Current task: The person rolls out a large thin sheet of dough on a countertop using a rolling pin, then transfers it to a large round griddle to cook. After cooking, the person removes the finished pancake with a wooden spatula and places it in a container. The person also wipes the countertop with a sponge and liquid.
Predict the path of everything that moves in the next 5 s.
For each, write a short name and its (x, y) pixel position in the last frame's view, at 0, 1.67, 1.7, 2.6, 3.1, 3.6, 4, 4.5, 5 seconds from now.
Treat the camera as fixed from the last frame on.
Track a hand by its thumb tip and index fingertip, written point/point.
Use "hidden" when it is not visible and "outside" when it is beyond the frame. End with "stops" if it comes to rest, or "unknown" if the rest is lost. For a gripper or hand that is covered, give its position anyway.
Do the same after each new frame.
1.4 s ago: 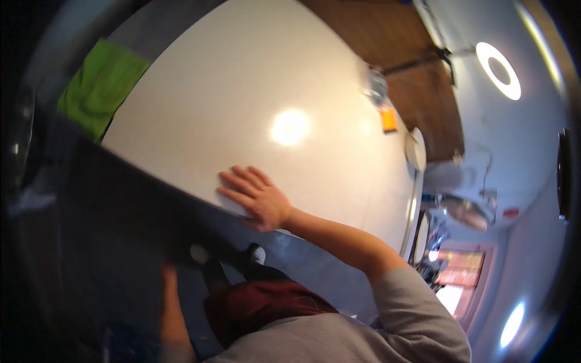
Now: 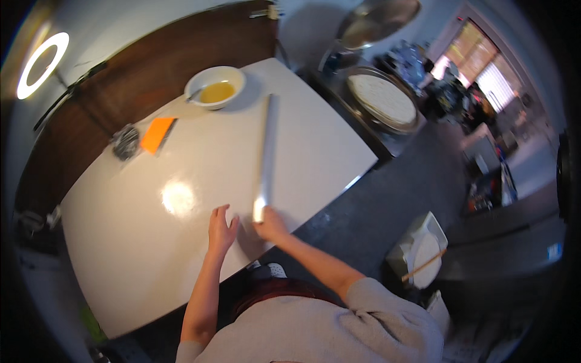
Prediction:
long metal rolling pin: (266, 156) (179, 85) (179, 86) (177, 93) stops
orange scraper with metal blade: (159, 135) (159, 135) (159, 135) (142, 190) (135, 213) (126, 273) (139, 272) (148, 240) (166, 288)
left hand: (236, 220)/(226, 206) (182, 99)/(178, 92) (183, 98)/(180, 91) (136, 195)/(137, 195) (136, 215)/(131, 214) (126, 277)/(120, 277) (140, 274)/(132, 274) (151, 240)/(144, 240) (169, 290)/(158, 291)
right hand: (255, 222)/(264, 211) (269, 165)/(269, 146) (270, 166)/(270, 146) (273, 159)/(272, 142) unknown

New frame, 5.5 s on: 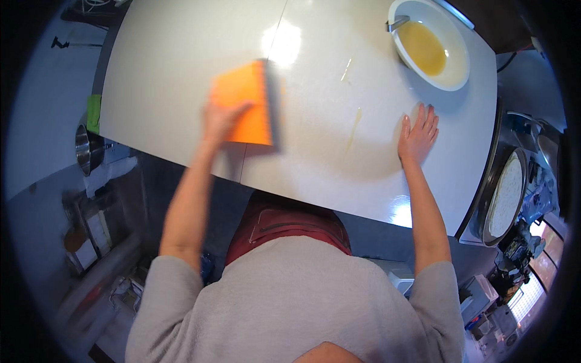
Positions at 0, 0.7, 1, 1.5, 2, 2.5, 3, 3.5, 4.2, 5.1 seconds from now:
orange scraper with metal blade: (247, 104) (217, 169) (225, 166) (322, 103) (197, 143) (309, 36) (206, 57) outside outside (408, 59)
white bowl of oil with metal utensil: (429, 44) (429, 44) (429, 44) (429, 44) (429, 44) (427, 43) (434, 58) (461, 124) (471, 192) (469, 208)
left hand: (250, 103)/(239, 90) (218, 168)/(201, 157) (228, 165)/(212, 156) (331, 104)/(303, 92) (197, 142)/(187, 136) (315, 33)/(291, 28) (209, 50)/(200, 47) outside outside (389, 56)/(398, 43)
right hand: (407, 118)/(423, 105) (409, 115)/(425, 103) (401, 111)/(419, 100) (398, 108)/(422, 100) (435, 97)/(430, 94) (429, 76)/(423, 73) (431, 99)/(428, 91) (444, 174)/(446, 163) (440, 235)/(444, 224) (433, 245)/(437, 236)

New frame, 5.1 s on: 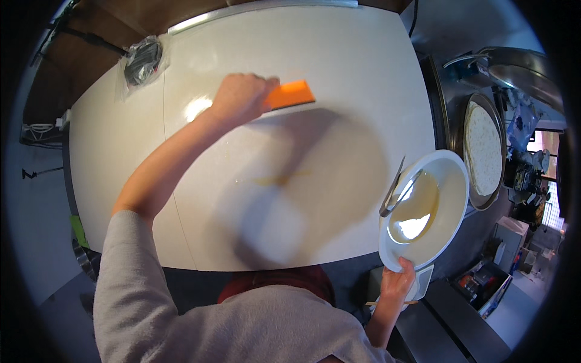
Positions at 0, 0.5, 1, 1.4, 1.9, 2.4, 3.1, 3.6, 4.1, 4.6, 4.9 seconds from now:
orange scraper with metal blade: (287, 95) (301, 3) outside (319, 26) (313, 163) (352, 16) outside (368, 92) (368, 102) (383, 5) (382, 3)
white bowl of oil with metal utensil: (424, 211) (426, 223) (430, 223) (437, 214) (444, 199) (456, 204) (455, 204) (457, 203) (454, 213) (455, 222) (454, 226)
left hand: (264, 107)/(266, 87) (282, 11)/outside outside (297, 23)/(303, 23) (284, 163)/(299, 156) (335, 20)/(334, 18) outside (346, 88)/(350, 85) (352, 109)/(351, 97) (370, 2)/outside outside
right hand: (400, 260)/(407, 245) (399, 269)/(407, 253) (404, 270)/(415, 255) (413, 262)/(420, 243) (427, 240)/(430, 225) (438, 246)/(437, 232) (438, 246)/(438, 233) (439, 242)/(439, 230) (435, 251)/(435, 239) (436, 261)/(438, 248) (434, 262)/(430, 255)

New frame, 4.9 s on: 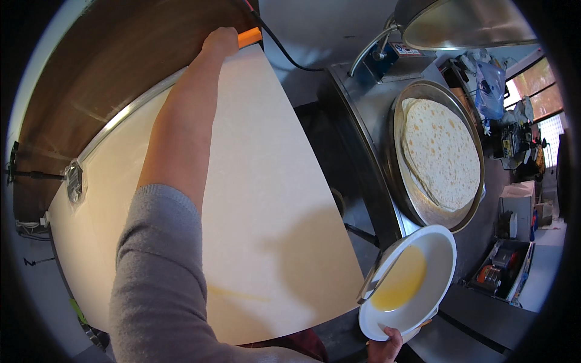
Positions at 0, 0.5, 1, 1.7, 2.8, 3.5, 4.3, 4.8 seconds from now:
orange scraper with metal blade: (247, 38) (281, 96) (267, 256) (231, 197) (309, 298) (179, 310) (192, 278) (136, 201)
white bowl of oil with metal utensil: (408, 282) (406, 283) (411, 309) (404, 338) (378, 361) outside (314, 354) (316, 349)
left hand: (229, 43)/(230, 41) (256, 99)/(261, 94) (231, 253)/(258, 248) (228, 198)/(226, 189) (292, 283)/(311, 289) (157, 294)/(177, 302) (168, 272)/(185, 270) (121, 210)/(127, 198)
right hand: (386, 328)/(388, 314) (388, 331)/(392, 310) (390, 344)/(394, 330) outside/(384, 351) outside outside outside outside/(303, 359)

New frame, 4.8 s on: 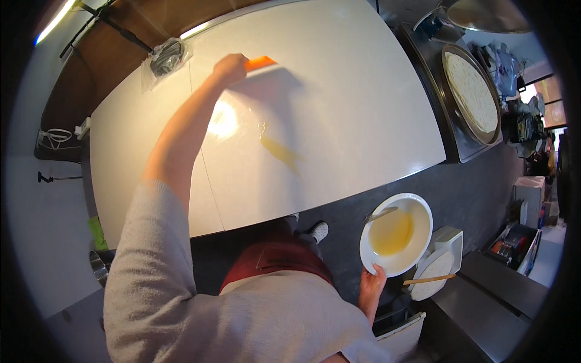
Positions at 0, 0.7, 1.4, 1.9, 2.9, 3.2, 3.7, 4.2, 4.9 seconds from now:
orange scraper with metal blade: (260, 65) (283, 150) (222, 110) (278, 156) (223, 193) (282, 163) (233, 139) (312, 106) (399, 79)
white bowl of oil with metal utensil: (397, 235) (387, 228) (384, 232) (381, 225) (356, 221) (353, 218) (343, 220) (336, 218) (332, 216)
left hand: (240, 70)/(247, 64) (264, 160)/(272, 153) (207, 123)/(211, 117) (259, 172)/(263, 161) (223, 198)/(212, 191) (281, 167)/(262, 158) (239, 144)/(223, 126) (313, 114)/(308, 78) (397, 80)/(405, 57)
right hand: (375, 265)/(380, 254) (373, 259)/(376, 248) (372, 263)/(374, 253) (371, 256)/(374, 246) (358, 251)/(358, 241) (354, 248)/(354, 238) (349, 246)/(350, 235) (340, 242)/(340, 232) (330, 241)/(331, 232)

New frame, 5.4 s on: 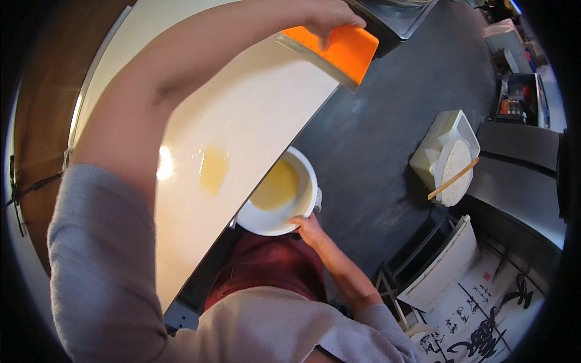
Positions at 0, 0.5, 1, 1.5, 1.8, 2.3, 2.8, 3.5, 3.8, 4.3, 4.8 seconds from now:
orange scraper with metal blade: (334, 51) (253, 156) (134, 142) (232, 168) (275, 189) (306, 202) (264, 144) (171, 159) (98, 137) (74, 170) (108, 200)
white bowl of oil with metal utensil: (277, 191) (279, 194) (277, 198) (273, 193) (277, 190) (300, 197) (329, 187) (235, 120) (181, 111) (130, 92) (108, 76)
left hand: (325, 37)/(347, 28) (230, 137)/(248, 124) (130, 143)/(118, 128) (225, 181)/(209, 145) (263, 205)/(256, 197) (298, 219)/(286, 208) (258, 145)/(238, 143) (157, 181)/(147, 189) (98, 160)/(88, 163) (79, 186)/(72, 179) (110, 213)/(111, 207)
right hand: (289, 220)/(289, 206) (293, 217)/(292, 203) (295, 217)/(294, 202) (295, 214)/(294, 198) (293, 216)/(293, 200) (320, 227)/(318, 213) (343, 229)/(343, 207) (276, 172)/(272, 149) (226, 151)/(226, 134) (157, 110)/(161, 102) (119, 89)/(124, 82)

